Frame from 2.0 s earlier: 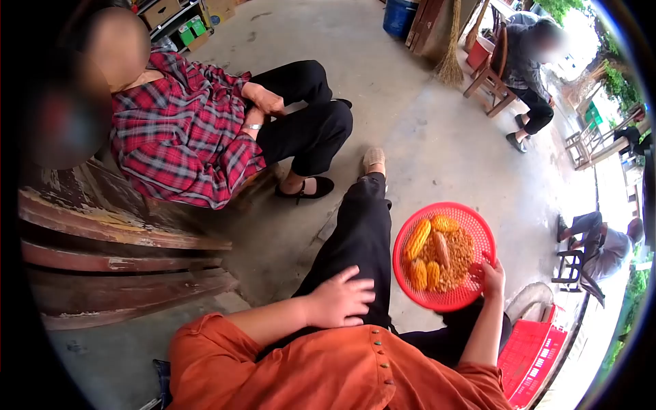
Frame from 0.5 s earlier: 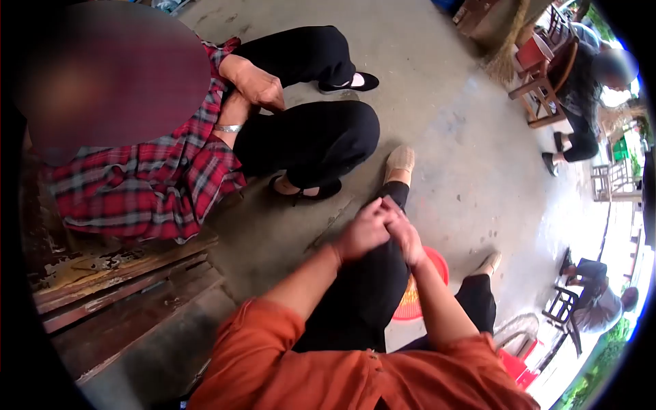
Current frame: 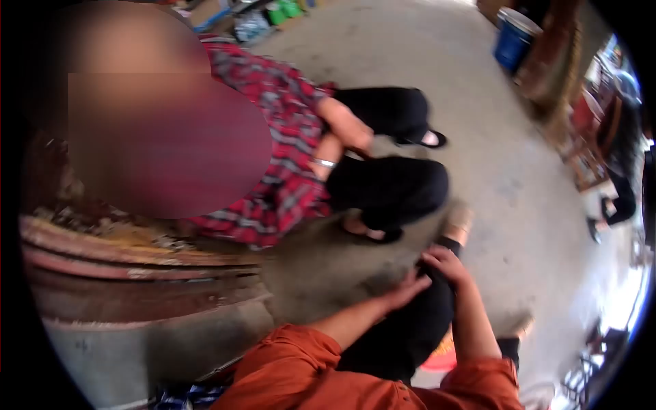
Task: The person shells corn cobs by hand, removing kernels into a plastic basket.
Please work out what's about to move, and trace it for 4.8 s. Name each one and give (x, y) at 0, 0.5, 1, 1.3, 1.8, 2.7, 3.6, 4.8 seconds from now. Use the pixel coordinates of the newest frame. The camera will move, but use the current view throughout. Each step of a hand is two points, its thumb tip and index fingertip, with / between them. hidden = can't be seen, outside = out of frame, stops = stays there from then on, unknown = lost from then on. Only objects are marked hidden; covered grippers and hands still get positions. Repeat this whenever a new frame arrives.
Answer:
red plastic basket: (441, 354) (441, 354) (441, 354) (441, 354) (441, 354) (441, 354) (441, 354) (451, 333)
left hand: (427, 277)/(424, 267) (385, 319)/(385, 327) (356, 339)/(355, 338) (345, 324)/(344, 327) (372, 301)/(382, 297) (427, 404)/(432, 402) (440, 344)/(442, 342) (437, 344)/(438, 341)
right hand: (427, 256)/(422, 257) (434, 272)/(432, 266) (469, 303)/(478, 289) (333, 392)/(329, 378) (414, 380)/(424, 363) (479, 375)/(486, 374) (457, 355)/(458, 350) (466, 346)/(467, 339)

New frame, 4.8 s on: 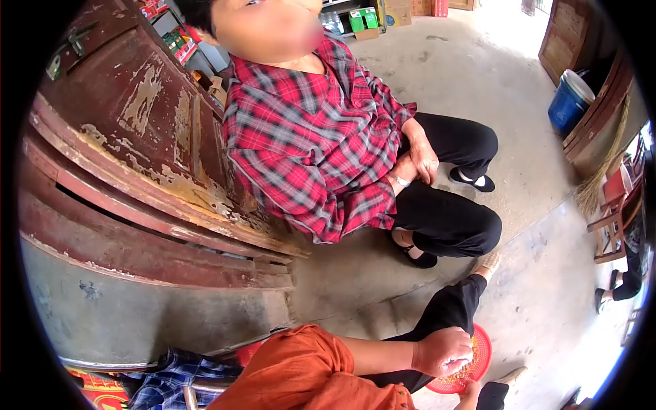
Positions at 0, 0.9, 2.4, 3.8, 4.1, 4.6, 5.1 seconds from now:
red plastic basket: (461, 362) outside outside stops
left hand: (463, 361)/(465, 358) (441, 402)/(463, 383) outside (456, 409)/(463, 407) outside/(466, 409) (463, 406)/(471, 404) (466, 408)/(471, 407)
right hand: (464, 379)/(466, 373) outside outside outside stops

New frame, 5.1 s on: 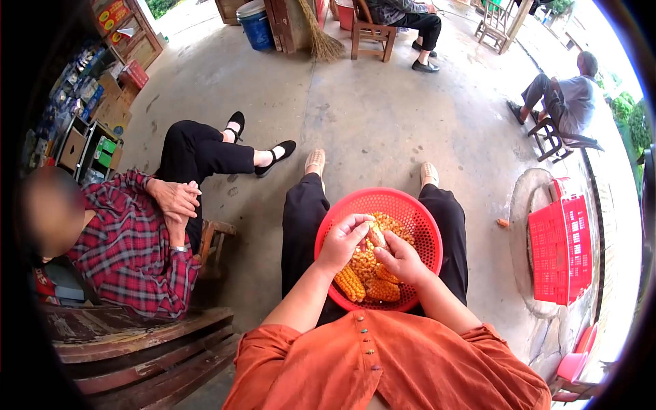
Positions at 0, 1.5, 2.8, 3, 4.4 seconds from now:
mostly shelled corn cob: (376, 236) (375, 246) (382, 239) (384, 242) (472, 302)
left hand: (366, 226)/(372, 221) (371, 243)/(379, 231) (374, 241)/(377, 235) (373, 243)/(377, 238) (373, 248)/(379, 231)
right hand: (375, 249)/(374, 237) (383, 254)/(383, 235) (385, 253)/(391, 233) (383, 254)/(389, 238) (468, 301)/(466, 306)

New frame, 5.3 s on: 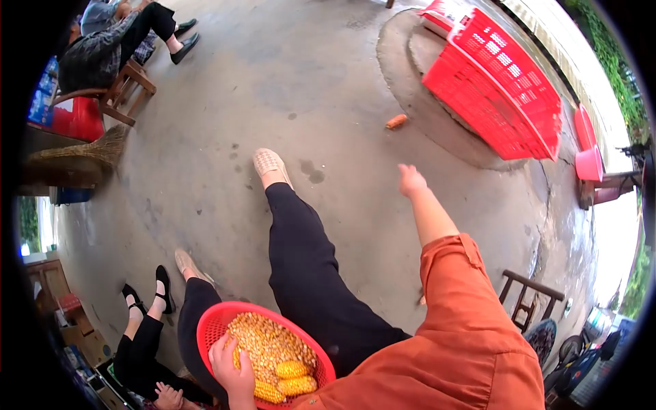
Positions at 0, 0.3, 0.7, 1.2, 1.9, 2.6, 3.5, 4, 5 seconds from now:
red plastic basket: (264, 357) (261, 341) (257, 339) (263, 350) stops
plump yellow corn cob: (235, 355) (233, 350) (243, 346) (236, 345) (249, 341) (257, 337) (251, 344) (253, 343) (265, 336)
bare reddish corn cob: (396, 121) (396, 121) (396, 180) hidden hidden hidden hidden hidden hidden
left hand: (243, 357)/(235, 344) (233, 335)/(227, 322) (229, 349)/(223, 332) (206, 376)/(208, 351) (248, 382)/(228, 363) (259, 372)/(237, 368) (239, 381)/(231, 364) (223, 372)/(230, 364) (247, 373)/(236, 367)
right hand: (403, 179)/(401, 166) (394, 139)/(395, 130) (394, 189)/(395, 178) (391, 248)/(386, 239) (238, 374)/(230, 364) (249, 368)/(244, 358) (254, 358)/(250, 358) (248, 390)/(229, 366) (259, 380)/(237, 366)

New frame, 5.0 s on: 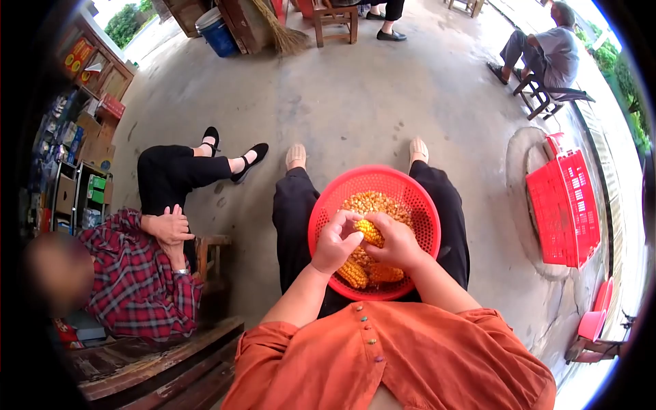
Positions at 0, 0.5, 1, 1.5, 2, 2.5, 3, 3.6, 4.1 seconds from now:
left hand: (359, 235)/(359, 221) (356, 240)/(361, 226) (354, 233)/(357, 223) (354, 232)/(360, 219) (343, 220)/(349, 210) (351, 229)/(355, 216) (359, 233)/(362, 226) (356, 230)/(358, 218) (355, 233)/(362, 224)

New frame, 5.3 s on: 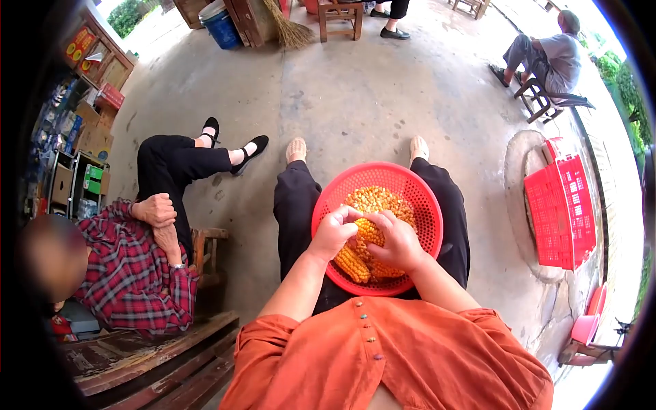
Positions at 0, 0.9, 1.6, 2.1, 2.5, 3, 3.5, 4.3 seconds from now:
left hand: (357, 225)/(363, 218) (350, 225)/(359, 214) (364, 225)/(363, 212) (363, 227)/(366, 214) (359, 222)/(357, 204) (358, 222)/(365, 202) (359, 223)/(365, 199) (357, 222)/(351, 190)

